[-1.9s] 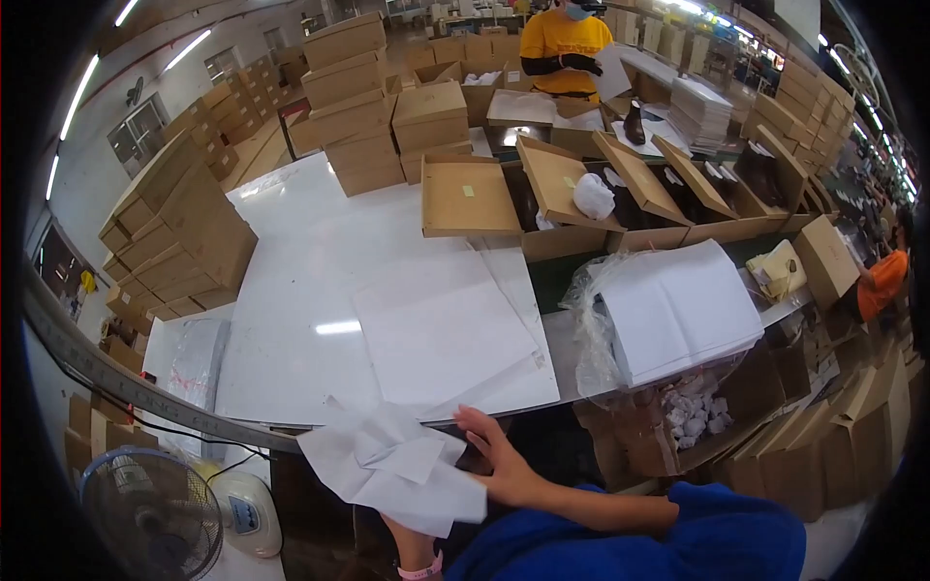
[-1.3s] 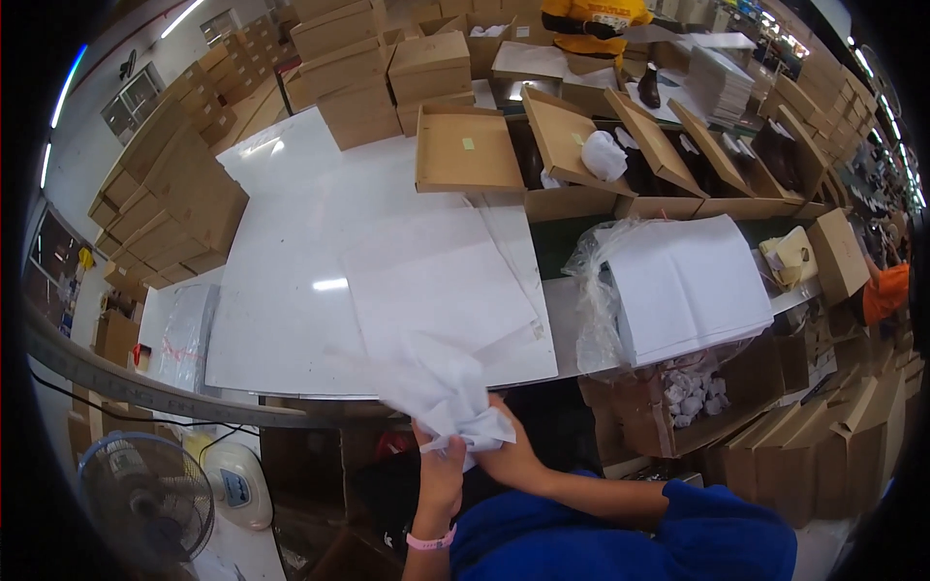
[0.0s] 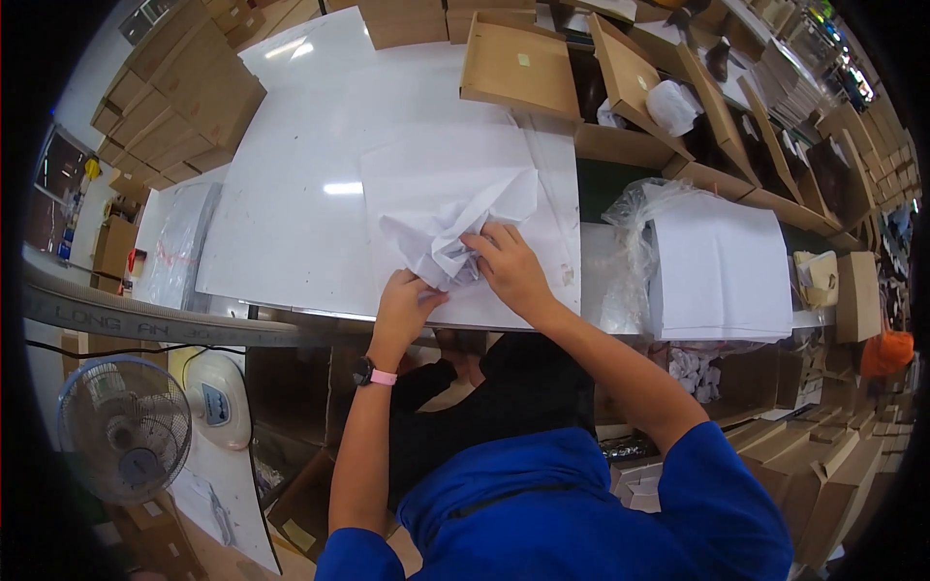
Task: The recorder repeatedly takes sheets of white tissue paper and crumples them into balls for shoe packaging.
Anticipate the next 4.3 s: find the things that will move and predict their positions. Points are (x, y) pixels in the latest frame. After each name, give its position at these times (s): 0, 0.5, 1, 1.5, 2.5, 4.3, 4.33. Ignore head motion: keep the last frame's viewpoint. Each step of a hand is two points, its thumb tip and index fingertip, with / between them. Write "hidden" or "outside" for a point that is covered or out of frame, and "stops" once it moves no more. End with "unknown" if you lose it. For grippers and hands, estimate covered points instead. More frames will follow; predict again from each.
white tissue paper: (456, 232) (450, 233) (456, 227) (451, 231) (446, 190) (460, 220) (456, 220)
left hand: (442, 299)/(438, 283) (436, 277)/(428, 271) (440, 305)/(429, 254) (427, 277)/(427, 252) (448, 227)/(448, 183) (448, 234)/(451, 210) (444, 233)/(448, 210)
right hand: (482, 259)/(464, 232) (467, 273)/(449, 230) (467, 278)/(454, 229) (464, 277)/(451, 229) (460, 191)/(453, 167) (466, 221)/(470, 214) (465, 223)/(468, 214)

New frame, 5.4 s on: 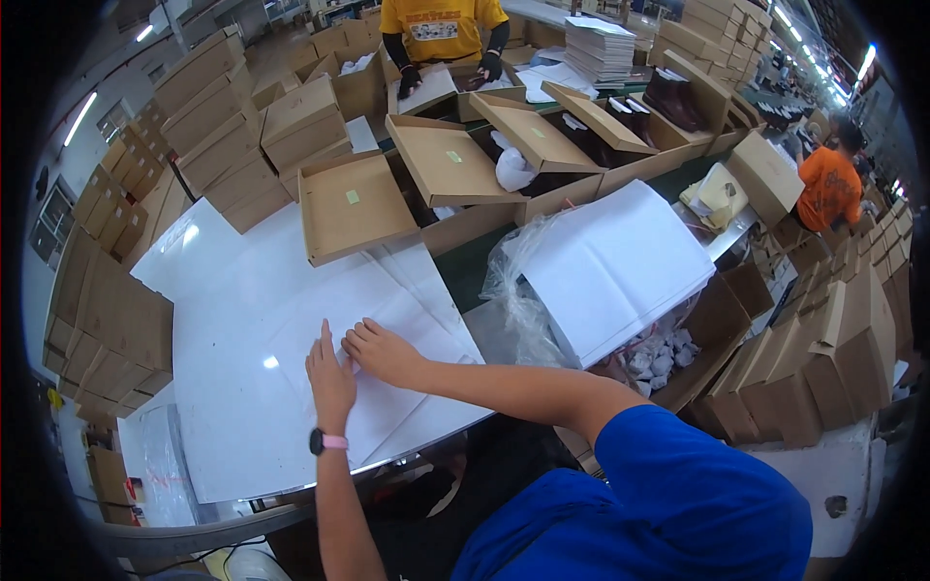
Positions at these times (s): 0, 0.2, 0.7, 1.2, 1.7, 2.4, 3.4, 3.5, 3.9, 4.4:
white tissue paper: (346, 360) (337, 361) (356, 463) (376, 508) (353, 567) outside (453, 519) (450, 513) (440, 503) (427, 487)
left hand: (342, 361)/(325, 331) (365, 397)/(343, 372) (383, 468)/(368, 445) (398, 508)/(374, 488) (318, 569)/(334, 540) outside/(399, 557) (471, 559)/(467, 510) (464, 552)/(466, 505) (440, 510)/(448, 482) (400, 475)/(434, 455)
right hand: (357, 355)/(348, 344) (359, 346)/(349, 335) (396, 500)/(381, 455) (424, 544)/(402, 503) outside outside (429, 504)/(412, 479) (424, 489)/(407, 477) (437, 476)/(403, 457) (425, 469)/(392, 449)

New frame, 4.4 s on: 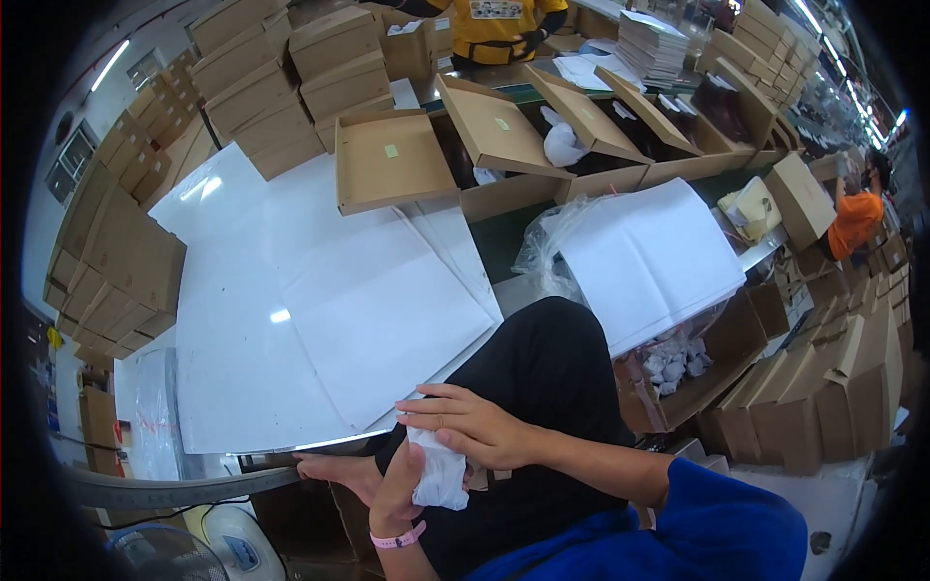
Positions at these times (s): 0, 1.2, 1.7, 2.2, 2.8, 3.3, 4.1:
white tissue paper: (437, 462) (402, 414) (393, 440) (407, 446) (414, 473) (416, 456) (423, 436)
left hand: (410, 447)/(446, 429) (396, 428)/(330, 406) (344, 470)/(339, 450) (390, 463)/(333, 422) (378, 494)/(377, 439) (422, 466)/(404, 427) (457, 439)/(386, 407)
right hand: (438, 442)/(405, 417) (422, 425)/(411, 386) (423, 448)/(405, 404) (436, 461)/(412, 420) (438, 475)/(405, 426) (436, 468)/(410, 425) (423, 441)/(411, 397)

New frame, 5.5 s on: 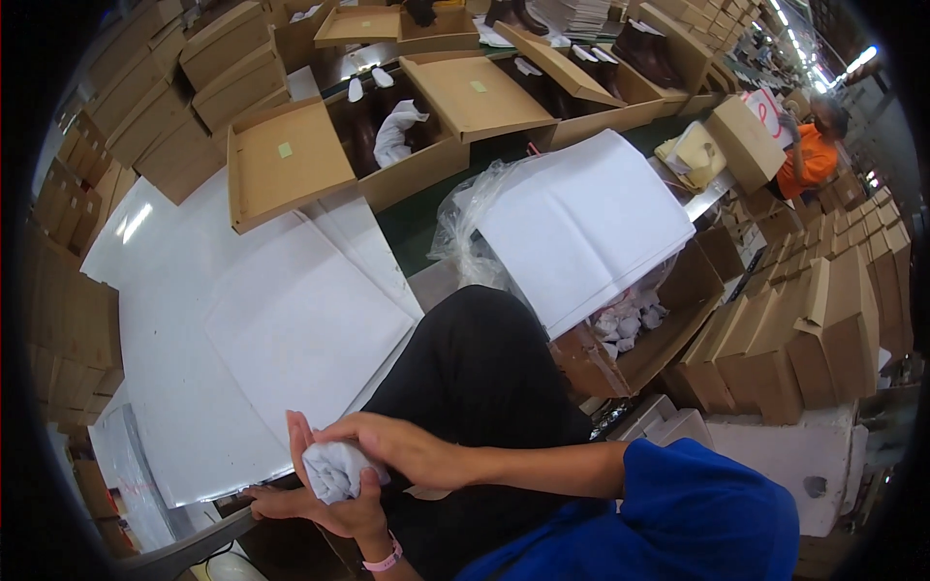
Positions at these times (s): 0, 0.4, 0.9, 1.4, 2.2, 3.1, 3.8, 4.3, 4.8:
white tissue paper: (340, 471) (379, 481) (374, 479) hidden hidden hidden hidden hidden hidden
white tissue paper: hidden hidden hidden (579, 226) (519, 199) (316, 346) (295, 401) (299, 434) (266, 492)
white tissue paper sheet: hidden hidden hidden hidden hidden (592, 220) (351, 315) (331, 362) hidden
white tissue paper sheet: hidden hidden hidden hidden hidden hidden (594, 222) (583, 233) (361, 453)
left hand: (361, 471)/(287, 430) (392, 492)/(323, 423) (367, 500)/(320, 421) (365, 452)/(361, 433) (348, 408)/(355, 385) (272, 431)/(281, 409) (287, 454)/(288, 437) (287, 482)/(279, 456) (277, 548)/(271, 500)
right hand: (364, 436)/(320, 427) (360, 433)/(361, 458) (400, 490)/(348, 449) (584, 204)/(584, 186) (530, 237)/(518, 219) (552, 247)/(552, 235) (518, 267)/(513, 243) (568, 249)/(567, 239) (347, 537)/(325, 521)

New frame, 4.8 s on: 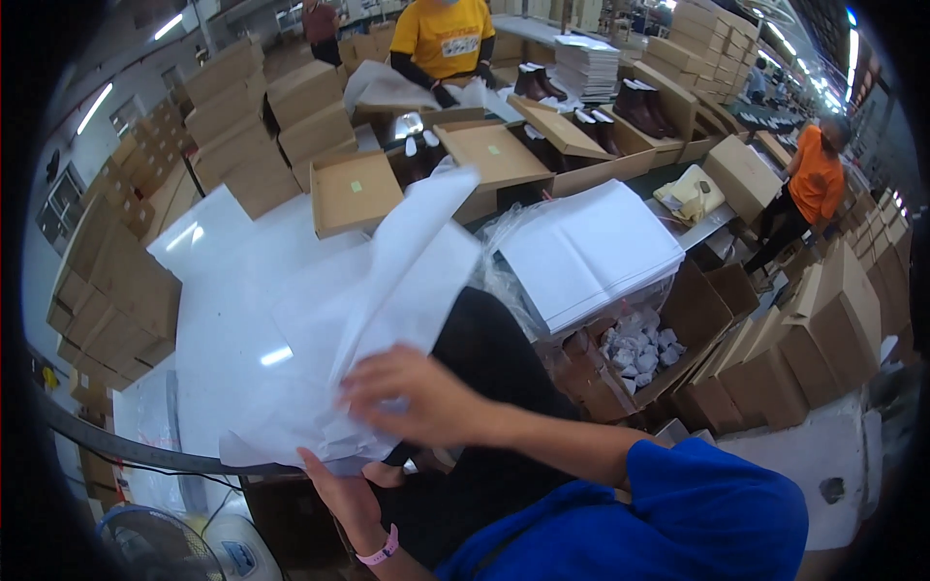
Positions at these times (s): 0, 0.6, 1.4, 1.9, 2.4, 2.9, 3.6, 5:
white tissue paper: (305, 414) (278, 419) (337, 453) (295, 509) (350, 442) (364, 419) (358, 299) (345, 318)
left hand: (300, 452)/(305, 427) (287, 499)/(277, 471) (313, 510)/(331, 479) (312, 499)/(298, 477) (400, 494)/(337, 465) (396, 440)/(364, 421) (363, 377)/(356, 365) (355, 349)/(348, 331)
right hand: (369, 413)/(355, 402) (362, 510)/(296, 468) (356, 528)/(340, 509) (371, 536)/(323, 470) (386, 448)/(378, 410) (411, 451)/(394, 395) (382, 326)/(367, 299) (370, 338)/(362, 331)

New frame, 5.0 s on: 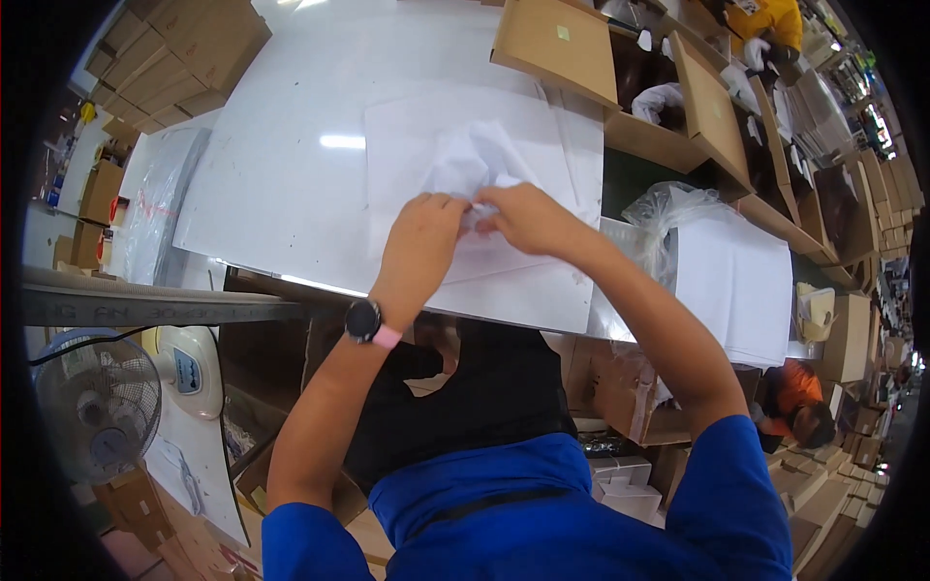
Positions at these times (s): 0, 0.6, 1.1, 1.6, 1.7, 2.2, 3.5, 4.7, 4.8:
white tissue paper: (469, 171) (477, 188) (477, 179) (442, 171) (427, 171) (440, 147) (446, 375) (442, 420) (441, 416)
left hand: (460, 220)/(465, 194) (473, 247)/(478, 210) (453, 209)/(459, 188) (439, 181)/(444, 160) (429, 173)/(434, 154) (436, 145)/(438, 129) (423, 353)/(458, 310) (420, 395)/(441, 350) (420, 381)/(447, 343)
right hand: (486, 217)/(479, 198) (479, 215)/(481, 208) (482, 218)/(479, 195) (436, 179)/(452, 165) (434, 180)/(447, 166) (449, 143)/(455, 133) (447, 391)/(429, 361) (451, 462)/(423, 479) (453, 461)/(428, 475)

